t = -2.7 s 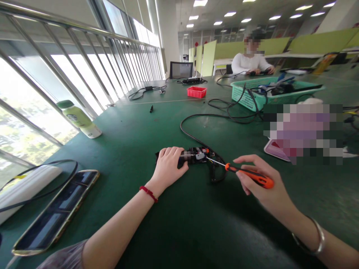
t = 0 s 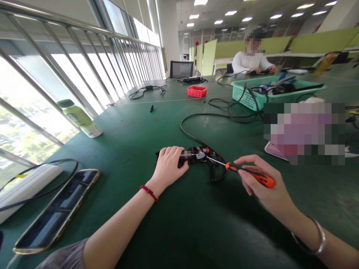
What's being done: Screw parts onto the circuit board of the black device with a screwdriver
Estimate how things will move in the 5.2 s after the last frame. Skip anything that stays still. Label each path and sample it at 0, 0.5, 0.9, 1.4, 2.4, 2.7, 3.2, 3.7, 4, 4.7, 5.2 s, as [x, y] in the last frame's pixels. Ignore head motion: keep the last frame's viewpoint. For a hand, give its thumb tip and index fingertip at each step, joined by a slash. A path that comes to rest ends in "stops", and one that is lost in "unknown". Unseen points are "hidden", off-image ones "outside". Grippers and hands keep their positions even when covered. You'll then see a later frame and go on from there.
orange and black screwdriver: [248, 173] [248, 172] [248, 173] [248, 173] [247, 174] [248, 167] [248, 169] [247, 175] [244, 180] [226, 202] [225, 203]
black corded device: [194, 156] [194, 156] [194, 156] [194, 156] [194, 156] [194, 156] [194, 156] [194, 156] [194, 156] [177, 153] [106, 145]
left hand: [186, 161]/[185, 153] [186, 161]/[185, 153] [186, 161]/[185, 153] [186, 161]/[185, 153] [185, 161]/[185, 153] [186, 161]/[185, 153] [186, 161]/[185, 153] [185, 161]/[185, 153] [187, 161]/[187, 148] [171, 162]/[164, 162] [107, 154]/[92, 154]
right hand: [238, 172]/[237, 166] [239, 171]/[238, 163] [237, 172]/[237, 160] [236, 172]/[236, 164] [235, 174]/[237, 161] [238, 172]/[244, 154] [240, 172]/[244, 155] [238, 175]/[241, 158] [233, 183]/[227, 177] [225, 214]/[215, 208] [224, 216]/[212, 207]

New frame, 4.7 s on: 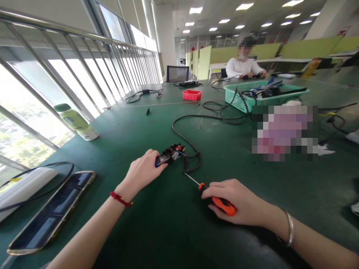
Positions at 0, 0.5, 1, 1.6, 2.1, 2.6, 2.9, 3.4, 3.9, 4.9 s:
orange and black screwdriver: [214, 197] [213, 198] [213, 197] [228, 163] [225, 158] [225, 159] [225, 160] [222, 161] [212, 166] [212, 169]
black corded device: [171, 154] [102, 147] [104, 148] [189, 156] [203, 158] [203, 159] [203, 159] [198, 160] [187, 162] [190, 163]
left hand: [164, 162]/[158, 162] [102, 155]/[88, 156] [102, 153]/[91, 154] [175, 160]/[178, 153] [176, 150]/[180, 145] [124, 160]/[136, 155] [125, 174]/[131, 168] [158, 185]/[163, 185] [181, 183]/[185, 184] [191, 166]/[194, 166]
right hand: [214, 208]/[204, 203] [212, 209]/[202, 203] [212, 209]/[202, 202] [222, 172]/[217, 161] [222, 169]/[218, 154] [222, 171]/[218, 156] [222, 171]/[217, 156] [218, 173]/[215, 156] [213, 185]/[205, 164] [213, 188]/[204, 165]

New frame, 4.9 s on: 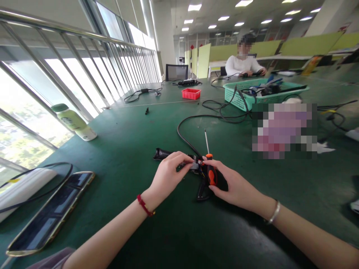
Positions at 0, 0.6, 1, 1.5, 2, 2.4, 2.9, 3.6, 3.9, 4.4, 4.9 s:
orange and black screwdriver: [211, 168] [210, 168] [212, 166] [209, 169] [210, 168] [212, 165] [238, 171] [232, 179] [230, 178] [234, 175] [234, 176]
left hand: [189, 166]/[193, 165] [190, 170]/[192, 165] [180, 167]/[184, 164] [180, 183]/[184, 185] [193, 169]/[194, 168] [191, 171]/[194, 167] [185, 170]/[180, 155] [185, 169]/[177, 158] [185, 169]/[178, 158] [186, 170]/[180, 158] [186, 170]/[181, 159]
right hand: [212, 187]/[203, 164] [212, 188]/[203, 164] [213, 186]/[205, 163] [211, 189]/[203, 162] [212, 187]/[204, 161] [213, 183]/[207, 159] [235, 175]/[227, 165] [228, 179]/[224, 176] [226, 179]/[222, 177] [230, 178]/[231, 170] [227, 179]/[228, 166]

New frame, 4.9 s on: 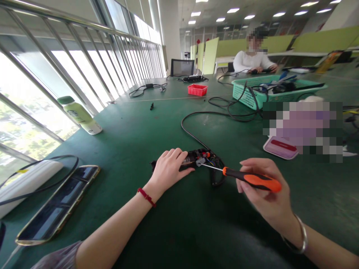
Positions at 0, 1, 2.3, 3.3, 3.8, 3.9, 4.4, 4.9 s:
orange and black screwdriver: [248, 178] [248, 186] [248, 185] [247, 183] [248, 184] [247, 182] [247, 183] [246, 179]
right hand: [240, 181]/[242, 167] [237, 184]/[237, 179] [240, 183]/[244, 163] [237, 181]/[238, 173] [237, 182]/[238, 170] [238, 182]/[241, 168] [237, 182]/[238, 168] [236, 182]/[244, 162]

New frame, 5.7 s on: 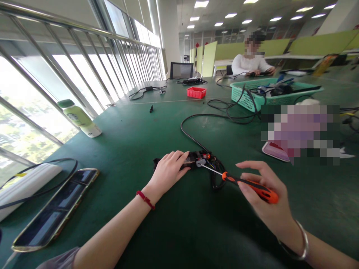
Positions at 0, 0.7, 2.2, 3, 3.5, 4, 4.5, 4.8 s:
orange and black screwdriver: [247, 185] [245, 182] [232, 187] [256, 178] stops
right hand: [236, 184]/[237, 170] [238, 185]/[248, 164] [234, 181]/[225, 182] [257, 169]/[245, 175] stops

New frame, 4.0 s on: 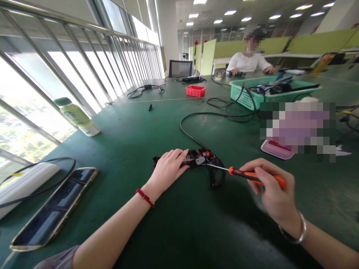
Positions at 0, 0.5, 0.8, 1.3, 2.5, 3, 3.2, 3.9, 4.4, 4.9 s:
orange and black screwdriver: [253, 176] [253, 176] [254, 175] [251, 175] [250, 177] [249, 172] [249, 168] [249, 174] stops
right hand: [254, 167]/[243, 173] [253, 167]/[243, 173] [255, 166]/[244, 172] [246, 171]/[248, 159] [239, 175]/[237, 164] [242, 168]/[241, 157] [242, 169]/[246, 156] [242, 169]/[243, 158] [240, 172]/[240, 161] [245, 168]/[242, 159]

